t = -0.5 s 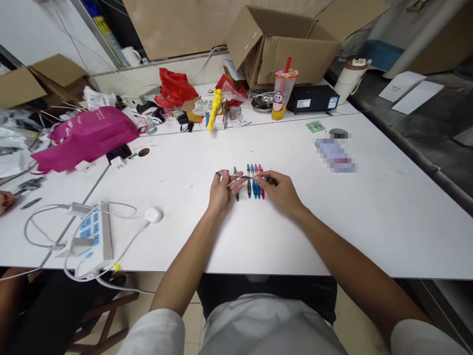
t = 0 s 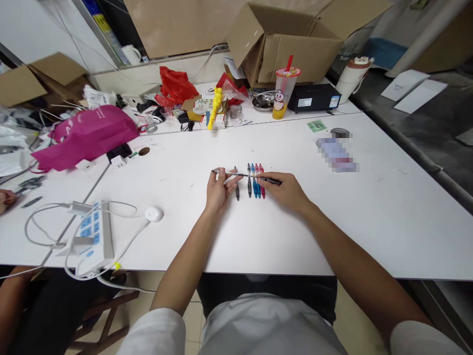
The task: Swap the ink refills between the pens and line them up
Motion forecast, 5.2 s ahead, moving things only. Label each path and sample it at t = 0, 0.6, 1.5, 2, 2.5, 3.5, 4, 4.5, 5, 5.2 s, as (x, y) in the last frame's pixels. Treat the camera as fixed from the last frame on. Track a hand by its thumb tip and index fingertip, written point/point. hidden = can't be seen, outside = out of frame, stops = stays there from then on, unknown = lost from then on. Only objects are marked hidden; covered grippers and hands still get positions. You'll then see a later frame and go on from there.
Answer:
black gel pen: (246, 176) (247, 178) (246, 178) (245, 178) (243, 179) (238, 183) (239, 187) (244, 180) stops
black gel pen: (237, 184) (237, 184) (237, 184) (237, 184) (237, 184) (237, 184) (237, 184) (237, 184) (231, 180) (228, 181)
left hand: (224, 166)/(224, 172) (229, 167)/(229, 172) (239, 169)/(236, 173) (237, 169)/(235, 172) (237, 169)/(235, 173) (234, 170)/(226, 165) (233, 169)/(227, 168) (235, 173)/(234, 169) (232, 185)/(229, 182) (233, 185)/(232, 180)
right hand: (258, 182)/(256, 178) (258, 183)/(252, 180) (257, 183)/(254, 179) (256, 185)/(254, 181) (256, 183)/(257, 190) (259, 182)/(256, 188) (259, 182)/(256, 186) (245, 200)/(238, 191) (243, 196)/(239, 192) (243, 196)/(240, 192)

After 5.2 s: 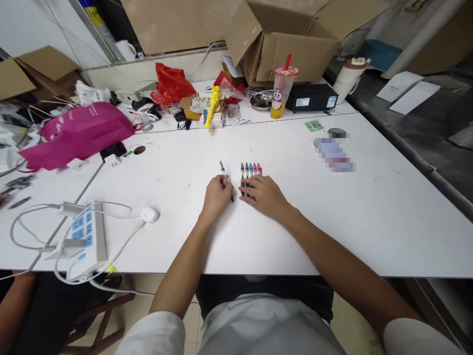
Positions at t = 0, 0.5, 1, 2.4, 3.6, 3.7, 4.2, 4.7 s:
black gel pen: (226, 180) (229, 178) (251, 163) (237, 178) (240, 176) stops
left hand: (231, 185)/(229, 180) (236, 172)/(230, 181) (238, 189)/(245, 179) (232, 168)/(229, 171) (236, 169)/(234, 171) (236, 169)/(234, 171) (233, 167)/(232, 174) (224, 164)/(226, 172)
right hand: (241, 196)/(238, 192) (239, 197)/(240, 187) (258, 175)/(257, 182) (248, 186)/(248, 195) (253, 183)/(253, 172) (252, 183)/(252, 173) (251, 182)/(250, 177) (255, 179)/(253, 176)

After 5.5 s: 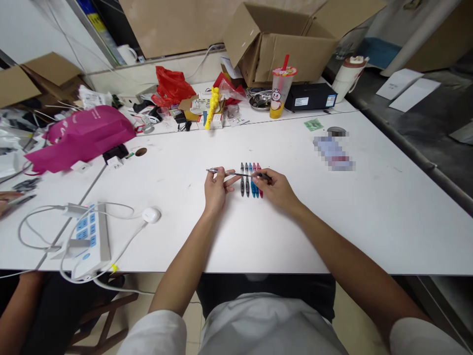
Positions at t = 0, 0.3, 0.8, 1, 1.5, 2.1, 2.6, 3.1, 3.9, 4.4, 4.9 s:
black gel pen: (239, 175) (242, 175) (250, 169) (242, 172) (242, 174) (243, 177) (241, 178) (240, 178) (238, 179) (236, 182) (232, 188)
left hand: (224, 165)/(223, 171) (228, 165)/(226, 171) (209, 163)/(212, 168) (222, 164)/(223, 170) (224, 165)/(223, 171) (231, 167)/(228, 173) (236, 169)/(232, 174) (231, 168)/(230, 174) (234, 168)/(232, 174) (232, 169)/(225, 167) (231, 170)/(224, 167)
right hand: (255, 179)/(254, 176) (254, 178)/(254, 180) (263, 171)/(264, 175) (258, 174)/(258, 178) (258, 176)/(255, 172) (254, 182)/(248, 178) (250, 184)/(251, 183) (252, 180)/(254, 188) (251, 181)/(253, 197) (249, 184)/(251, 196) (245, 195)/(241, 184)

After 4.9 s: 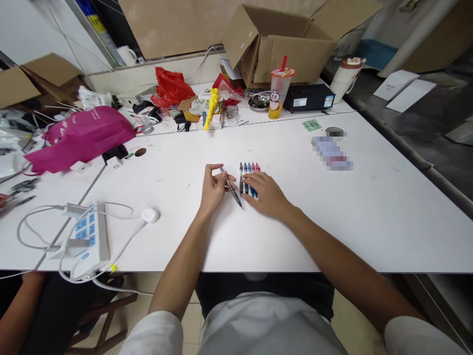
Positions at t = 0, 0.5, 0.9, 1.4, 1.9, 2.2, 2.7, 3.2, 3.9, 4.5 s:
black gel pen: (241, 179) (241, 179) (245, 179) (234, 173) (238, 175) (241, 176) (241, 175) (242, 171) (241, 171) (247, 171)
left hand: (230, 169)/(223, 167) (231, 171)/(230, 168) (232, 165)/(230, 165) (232, 166)/(231, 168) (231, 166)/(228, 172) (231, 167)/(229, 172) (226, 165)/(229, 173) (215, 163)/(216, 171) stops
right hand: (244, 194)/(240, 183) (242, 193)/(237, 187) (248, 184)/(239, 180) (248, 182)/(244, 189) (251, 179)/(253, 172) (251, 180)/(250, 173) (253, 180)/(249, 178) (266, 172)/(265, 171) (257, 173)/(259, 177) (259, 172)/(262, 180)

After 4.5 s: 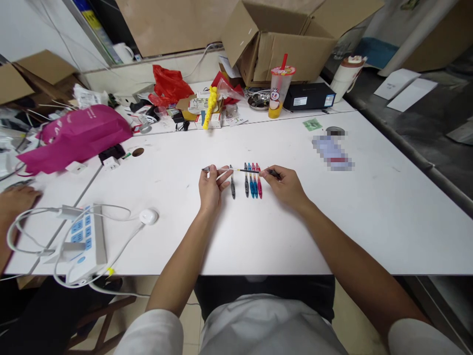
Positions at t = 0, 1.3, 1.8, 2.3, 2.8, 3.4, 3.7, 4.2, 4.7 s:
black gel pen: (248, 172) (243, 175) (244, 177) (241, 177) (239, 177) (238, 178) (237, 178) (234, 182) (236, 178)
left hand: (213, 163)/(216, 169) (225, 164)/(223, 171) (232, 167)/(229, 173) (237, 170)/(232, 173) (231, 167)/(231, 173) (234, 168)/(232, 173) (234, 170)/(231, 172) (229, 168)/(222, 165) (231, 171)/(226, 165)
right hand: (260, 173)/(263, 181) (256, 180)/(253, 177) (255, 183)/(248, 178) (251, 183)/(250, 183) (251, 181)/(252, 188) (249, 184)/(250, 193) (249, 184)/(253, 195) (254, 178)/(251, 180) (243, 198)/(235, 190)

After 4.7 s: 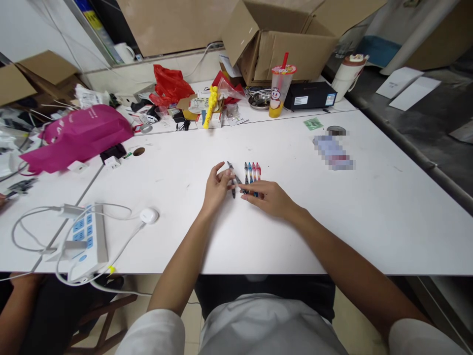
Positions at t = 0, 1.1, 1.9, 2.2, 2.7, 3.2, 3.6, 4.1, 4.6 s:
black gel pen: (246, 178) (246, 178) (246, 178) (246, 178) (246, 178) (245, 166) (235, 176) (236, 176) (240, 178)
left hand: (231, 170)/(227, 164) (232, 184)/(237, 178) (234, 185)/(238, 178) (233, 184)/(237, 177) (232, 181)/(235, 175) (229, 169)/(232, 168) (230, 168)/(229, 168) (232, 168)/(229, 171) (235, 169)/(231, 171)
right hand: (243, 197)/(235, 190) (241, 197)/(233, 191) (239, 196)/(235, 193) (237, 200)/(234, 188) (247, 195)/(243, 187) (251, 184)/(246, 179) (249, 179)/(243, 188) (247, 185)/(245, 194) (246, 186)/(246, 190)

